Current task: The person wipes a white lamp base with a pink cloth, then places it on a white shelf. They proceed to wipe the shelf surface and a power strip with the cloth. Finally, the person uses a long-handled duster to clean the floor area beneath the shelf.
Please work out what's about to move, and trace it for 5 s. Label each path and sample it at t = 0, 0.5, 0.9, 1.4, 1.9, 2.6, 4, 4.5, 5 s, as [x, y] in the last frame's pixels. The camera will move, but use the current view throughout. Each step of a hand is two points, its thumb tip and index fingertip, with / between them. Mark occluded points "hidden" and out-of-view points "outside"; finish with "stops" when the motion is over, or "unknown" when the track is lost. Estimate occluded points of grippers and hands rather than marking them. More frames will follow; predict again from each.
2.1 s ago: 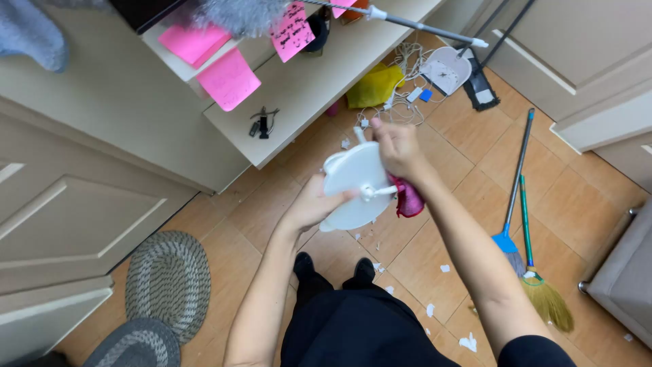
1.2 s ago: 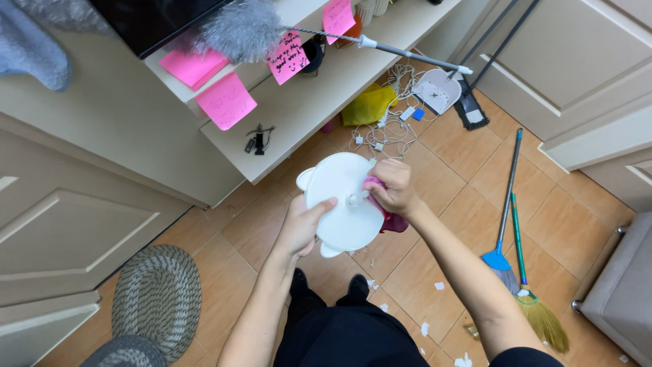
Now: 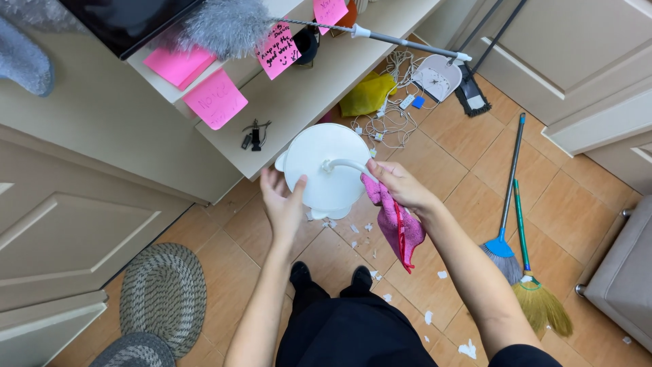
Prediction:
white gooseneck lamp head with ears: [326, 168] [314, 194] [316, 211] [308, 232] [316, 226] [303, 219] [295, 199] [308, 206] [290, 200]
pink cloth: [398, 222] [403, 231] [389, 180] [361, 215] [418, 147] [386, 172] [434, 146] [362, 202] [417, 179]
left hand: [302, 177]/[265, 167] [355, 181]/[348, 191] [344, 176]/[342, 189] [325, 192]/[330, 206] [303, 179]/[313, 198] [314, 186]/[317, 201] [311, 161]/[313, 179] [351, 193]/[349, 195] [334, 186]/[329, 197]
right hand: [371, 162]/[361, 181] [369, 178]/[364, 199] [411, 152]/[386, 139] [345, 162]/[348, 172] [453, 134]/[436, 123] [433, 112]/[406, 134] [465, 117]/[451, 128] [351, 187]/[355, 194] [401, 176]/[405, 157]

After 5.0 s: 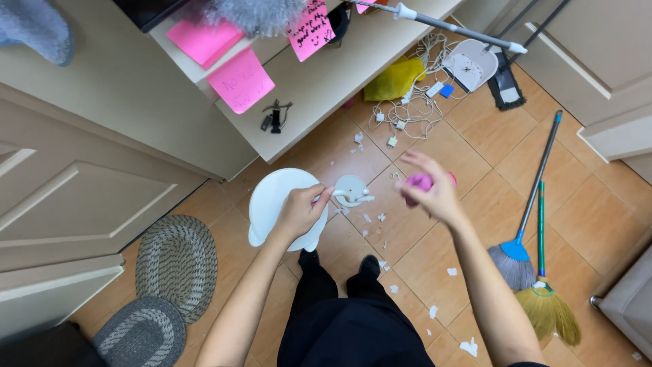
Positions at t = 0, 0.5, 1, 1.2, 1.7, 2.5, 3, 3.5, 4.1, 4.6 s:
white gooseneck lamp head with ears: [285, 208] [280, 150] [320, 69] [325, 62] [314, 62] [275, 77] stops
round white lamp base: [350, 190] [350, 190] [350, 190] [350, 190] [350, 190] [350, 190] [342, 190] [354, 177] [415, 167] [423, 179]
pink cloth: [419, 186] [362, 220] [350, 162] [344, 152] [330, 148] [360, 203] [361, 207] [377, 197] [420, 169] [423, 161]
left hand: [332, 191]/[327, 202] [329, 160]/[324, 169] [306, 151]/[300, 140] [294, 159]/[291, 152] [321, 180]/[321, 176] [327, 196]/[326, 196] [331, 196]/[327, 197] [346, 182]/[343, 177] [387, 176]/[384, 162] [377, 166]/[389, 163]
right hand: [402, 182]/[407, 163] [342, 198]/[348, 206] [344, 125]/[349, 139] [342, 114]/[347, 128] [324, 119]/[326, 125] [356, 180]/[358, 183] [354, 190]/[363, 193] [388, 182]/[379, 185] [387, 186]/[402, 164] [386, 196]/[391, 170]

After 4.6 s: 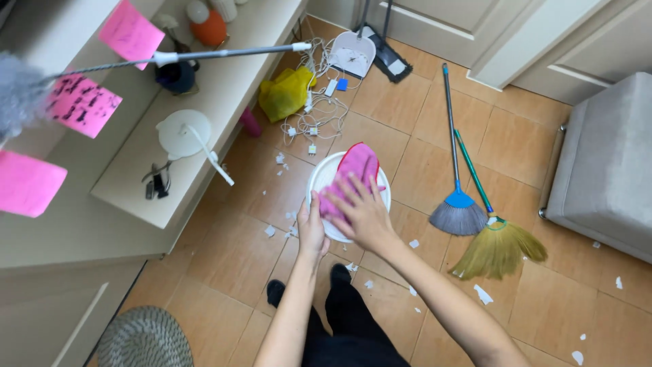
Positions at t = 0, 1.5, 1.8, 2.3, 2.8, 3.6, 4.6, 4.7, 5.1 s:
round white lamp base: [348, 197] [129, 251] [129, 232] [136, 228] [107, 235] [110, 231] [176, 219] [162, 218] [123, 259]
pink cloth: [351, 176] [250, 191] [269, 197] [268, 194] [289, 179] [277, 186] [234, 211] [235, 229] [288, 232]
left hand: [313, 194]/[325, 186] [214, 201]/[228, 191] [233, 197]/[238, 188] [249, 196]/[250, 188] [227, 203]/[232, 195] [220, 202]/[224, 193] [218, 195]/[231, 183] [202, 200]/[209, 187] [219, 209]/[233, 205]
right hand: [330, 220]/[325, 195] [263, 225]/[242, 199] [265, 199]/[264, 180] [264, 200]/[256, 180] [285, 172]/[284, 168] [271, 187]/[271, 171] [237, 232]/[217, 203] [243, 251]/[221, 227] [280, 227]/[268, 218]

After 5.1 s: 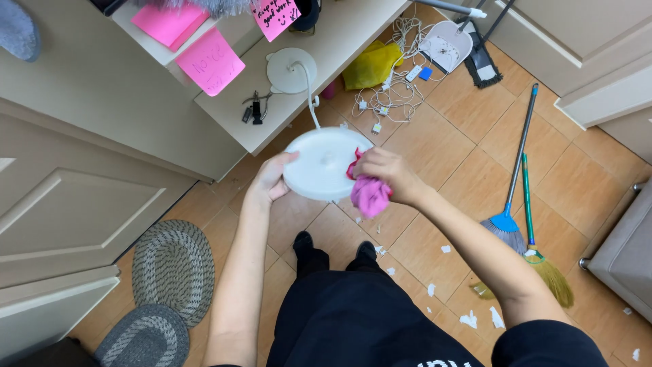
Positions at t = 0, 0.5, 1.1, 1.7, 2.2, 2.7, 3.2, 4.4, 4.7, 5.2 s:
round white lamp base: [326, 163] [357, 154] [340, 143] [314, 141] [346, 174] [318, 157] [324, 176] [356, 149] [362, 155] [375, 143]
pink cloth: [369, 192] [392, 117] [371, 136] [313, 174] [353, 128] [358, 143] [348, 144] [382, 167] [379, 145] [415, 146]
left hand: [295, 153]/[304, 153] [336, 145]/[341, 131] [318, 139]/[326, 131] [266, 147]/[292, 136] [337, 165]/[344, 157] [326, 204]/[324, 158] [302, 176]/[303, 170] [326, 148]/[323, 133] [332, 147]/[333, 133] [346, 143]/[343, 131]
right hand: [361, 185]/[355, 173] [372, 108]/[387, 96] [358, 132]/[368, 102] [312, 199]/[296, 183] [345, 115]/[351, 96] [343, 140]/[347, 135] [331, 144]/[338, 131] [376, 169]/[377, 151] [368, 159]/[366, 120] [402, 156]/[400, 125]

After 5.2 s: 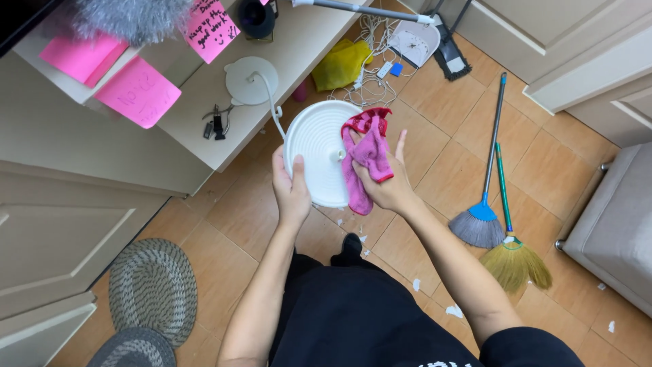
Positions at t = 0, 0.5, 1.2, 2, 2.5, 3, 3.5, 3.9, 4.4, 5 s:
round white lamp base: [328, 154] [331, 152] [322, 151] [318, 165] [322, 170] [323, 173] [326, 174] [324, 171] [286, 135] [288, 148]
pink cloth: [367, 156] [370, 146] [352, 146] [330, 154] [328, 158] [317, 174] [313, 176] [315, 178] [328, 181] [332, 159]
left hand: [298, 156]/[295, 144] [304, 151]/[304, 138] [294, 150]/[294, 136] [291, 160]/[291, 148] [298, 163]/[298, 150] [287, 154]/[295, 150] [282, 151]/[299, 151] [287, 145]/[294, 151] [251, 134]/[254, 137] [246, 151]/[254, 149]
right hand: [355, 166]/[351, 136] [355, 163]/[351, 125] [339, 158]/[336, 131] [319, 177]/[311, 142] [318, 175]/[313, 142] [318, 200]/[302, 179] [316, 206]/[299, 181] [330, 212]/[302, 190] [315, 187]/[332, 160] [318, 172]/[331, 138]

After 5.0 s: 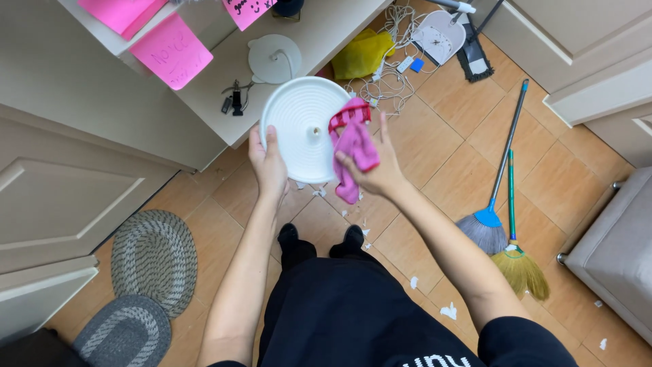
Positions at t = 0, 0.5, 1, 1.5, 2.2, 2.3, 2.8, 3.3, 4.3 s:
round white lamp base: [310, 129] [330, 151] [327, 138] [313, 118] [324, 146] [330, 148] [334, 157] [301, 136] [314, 149]
pink cloth: [354, 146] [326, 162] [368, 142] [322, 169] [350, 139] [339, 135] [317, 174] [337, 161] [354, 159]
left hand: [267, 128]/[274, 127] [291, 135]/[298, 138] [294, 128]/[298, 131] [272, 123]/[277, 122] [284, 130]/[291, 128] [287, 130]/[298, 133] [286, 130]/[302, 139] [253, 125]/[269, 135] [269, 131]/[282, 142]
right hand: [338, 157]/[355, 124] [338, 176]/[316, 158] [364, 140]/[367, 116] [314, 166]/[315, 147] [342, 144]/[335, 112] [327, 149]/[312, 118] [321, 193]/[299, 166] [342, 178]/[340, 144] [350, 176]/[334, 140]

